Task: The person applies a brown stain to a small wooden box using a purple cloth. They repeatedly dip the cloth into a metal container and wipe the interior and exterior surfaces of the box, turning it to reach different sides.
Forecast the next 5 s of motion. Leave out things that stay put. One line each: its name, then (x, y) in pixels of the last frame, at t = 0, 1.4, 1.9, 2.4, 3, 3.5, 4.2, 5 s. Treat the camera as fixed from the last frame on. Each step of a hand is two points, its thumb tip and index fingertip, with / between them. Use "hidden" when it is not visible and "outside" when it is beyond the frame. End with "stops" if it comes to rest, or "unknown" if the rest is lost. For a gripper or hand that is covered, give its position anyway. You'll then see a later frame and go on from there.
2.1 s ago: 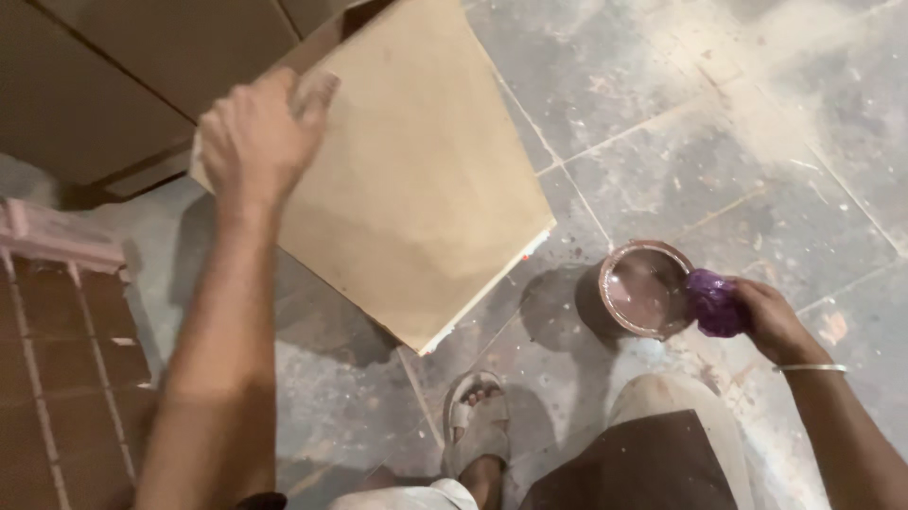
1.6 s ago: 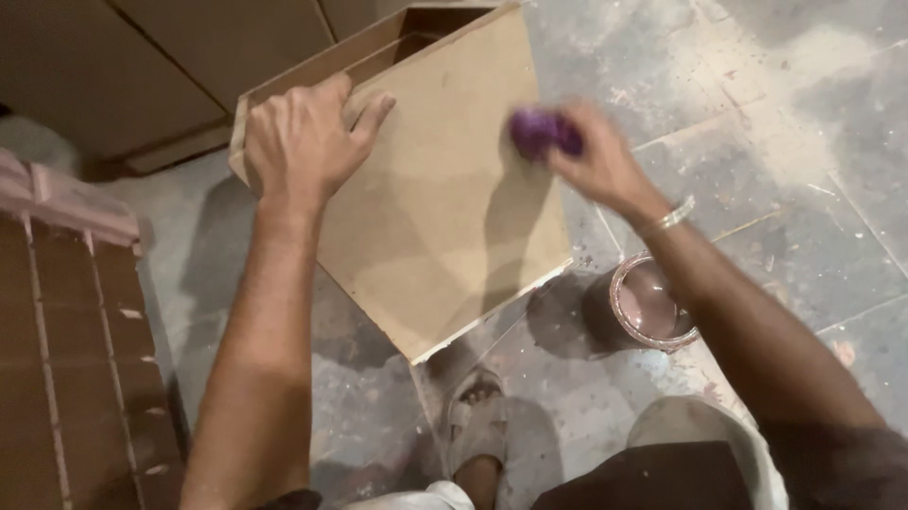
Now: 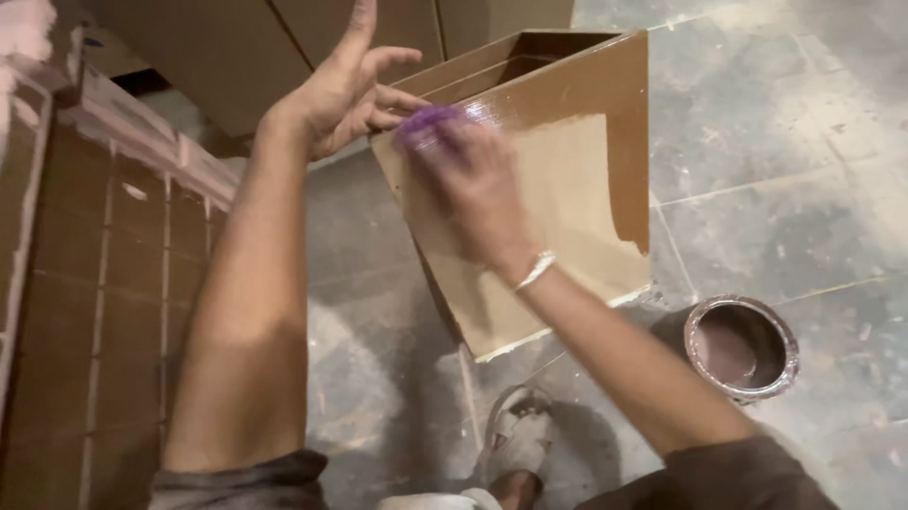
purple cloth: (433, 135) (459, 307) (643, 287) (584, 298) (466, 325) (638, 256) (606, 290) (573, 307)
right hand: (440, 172)/(419, 140) (486, 326)/(454, 306) (629, 316)/(641, 272) (581, 313)/(586, 282) (481, 329)/(469, 312) (636, 280)/(658, 242) (613, 306)/(596, 270) (587, 321)/(561, 295)

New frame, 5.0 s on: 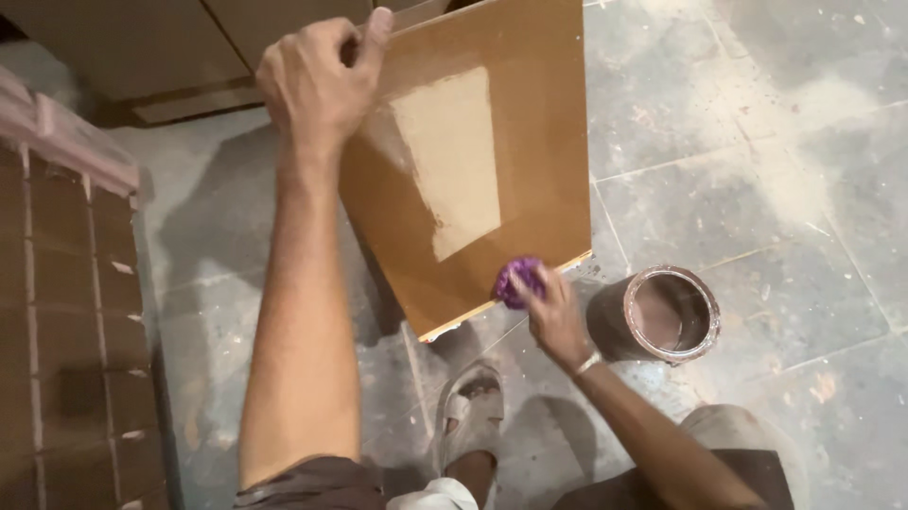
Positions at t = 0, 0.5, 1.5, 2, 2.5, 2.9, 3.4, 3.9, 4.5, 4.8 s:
wooden box: (465, 159) (463, 156) (463, 156) (463, 155) (462, 153) (462, 157) (455, 169) (470, 169) (490, 208) (461, 202)
purple cloth: (519, 282) (477, 176) (401, 224) (438, 339) (371, 81) (574, 27) (538, 269) (521, 321) (746, 310) (734, 317)
left hand: (386, 14)/(355, 60) (383, 12)/(356, 64) (342, 17)/(353, 40) unknown
right hand: (533, 295)/(507, 270) (495, 200)/(466, 174) (431, 243)/(393, 222) (452, 368)/(415, 346) (406, 122)/(379, 67) (599, 63)/(589, 7) (525, 303)/(535, 266) (534, 322)/(525, 303) (774, 297)/(740, 292) (744, 325)/(727, 295)

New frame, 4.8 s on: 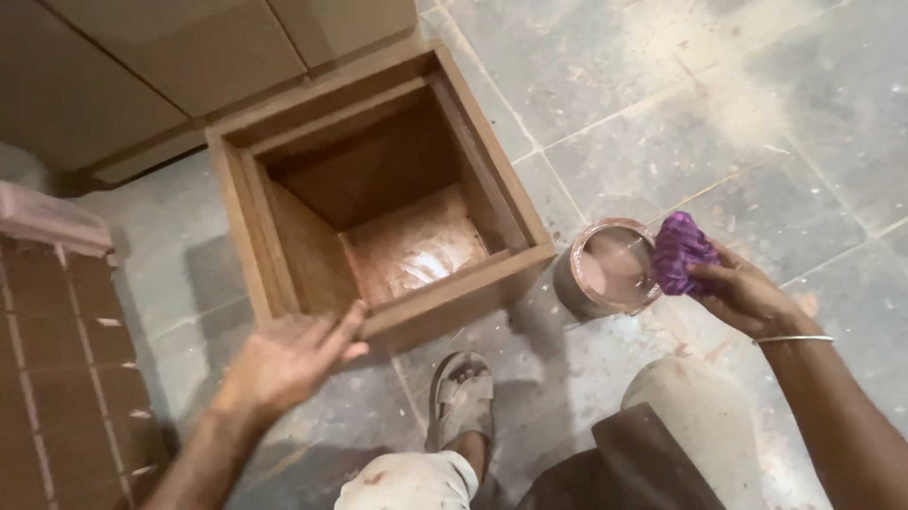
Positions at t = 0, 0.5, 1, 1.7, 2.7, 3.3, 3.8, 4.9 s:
wooden box: (380, 201) (366, 228) (371, 229) (422, 228) (413, 124) (423, 167) (409, 164) (417, 164)
purple cloth: (682, 255) (638, 264) (620, 259) (645, 261) (603, 276) (681, 293) (632, 230) (536, 65)
left hand: (357, 347)/(360, 306) (313, 383)/(310, 311) (515, 227)/(449, 178) (580, 267)/(514, 193) (476, 210)/(435, 192) (407, 164)/(383, 145) (419, 99)/(356, 96) (422, 67)/(366, 58)
right hand: (691, 261)/(675, 236) (653, 250)/(634, 251) (636, 247)/(625, 248) (659, 277)/(642, 248) (598, 267)/(586, 255) (700, 280)/(681, 285) (658, 222)/(631, 210) (555, 92)/(536, 65)

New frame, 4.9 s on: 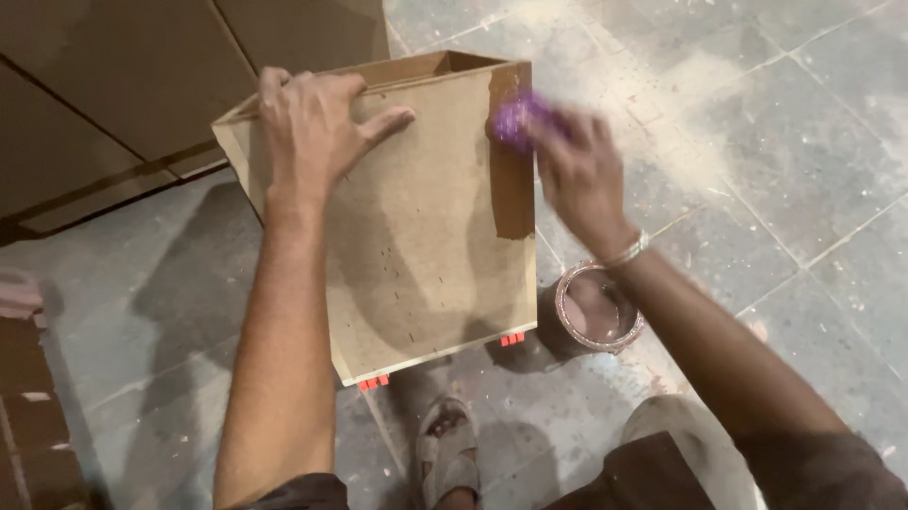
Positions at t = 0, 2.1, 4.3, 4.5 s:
wooden box: (404, 213) (388, 195) hidden hidden
purple cloth: (524, 123) (535, 268) hidden (593, 321)
left hand: (412, 121)/(353, 108) (384, 84)/(316, 64) unknown
right hand: (540, 148)/(524, 123) (527, 287)/(542, 254) (582, 311)/(590, 309) (586, 315)/(561, 297)

